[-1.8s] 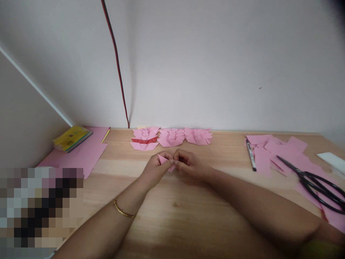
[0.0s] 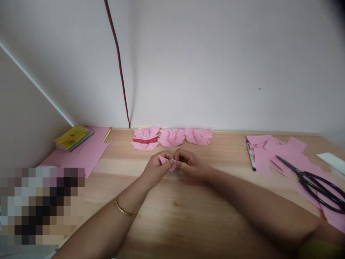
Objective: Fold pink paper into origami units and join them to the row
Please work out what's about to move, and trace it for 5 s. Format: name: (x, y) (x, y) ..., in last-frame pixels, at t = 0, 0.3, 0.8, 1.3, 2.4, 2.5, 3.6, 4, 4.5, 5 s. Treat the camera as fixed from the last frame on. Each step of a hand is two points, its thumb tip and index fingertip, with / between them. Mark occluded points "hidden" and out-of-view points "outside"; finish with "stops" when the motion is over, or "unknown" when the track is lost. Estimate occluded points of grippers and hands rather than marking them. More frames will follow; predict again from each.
small folded pink paper: (170, 163) (168, 163) (168, 163) (167, 163) (173, 158) (173, 157) (174, 162) (175, 164) (175, 163) (175, 158)
left hand: (176, 161)/(172, 163) (177, 161)/(173, 164) (176, 161)/(173, 166) (175, 162)/(172, 165) (179, 162)/(177, 163) (178, 160)/(177, 161) (172, 160)/(177, 158) (173, 158)/(175, 164) (173, 157)/(173, 165) (180, 162)/(179, 162)
right hand: (174, 163)/(179, 164) (174, 163)/(179, 165) (175, 164)/(178, 165) (174, 163)/(178, 164) (176, 157)/(179, 159) (177, 156)/(179, 158) (178, 160)/(178, 163) (177, 161)/(177, 164) (177, 159)/(180, 162) (180, 156)/(183, 160)

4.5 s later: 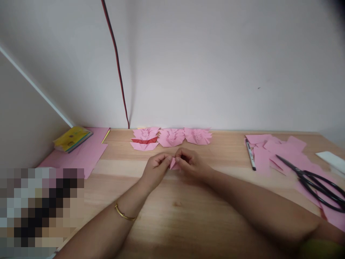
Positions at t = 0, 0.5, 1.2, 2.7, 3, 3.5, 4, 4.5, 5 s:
small folded pink paper: (174, 163) (175, 158) (176, 162) (173, 156) (172, 160) (172, 160) (172, 160) (172, 163) (172, 163)
left hand: (173, 157)/(172, 165) (179, 162)/(179, 162) (178, 162)/(177, 168) (174, 158)/(174, 158) (171, 156)/(171, 161) (169, 155)/(168, 160) (172, 158)/(172, 159) (171, 158)/(172, 162) (171, 157)/(170, 163)

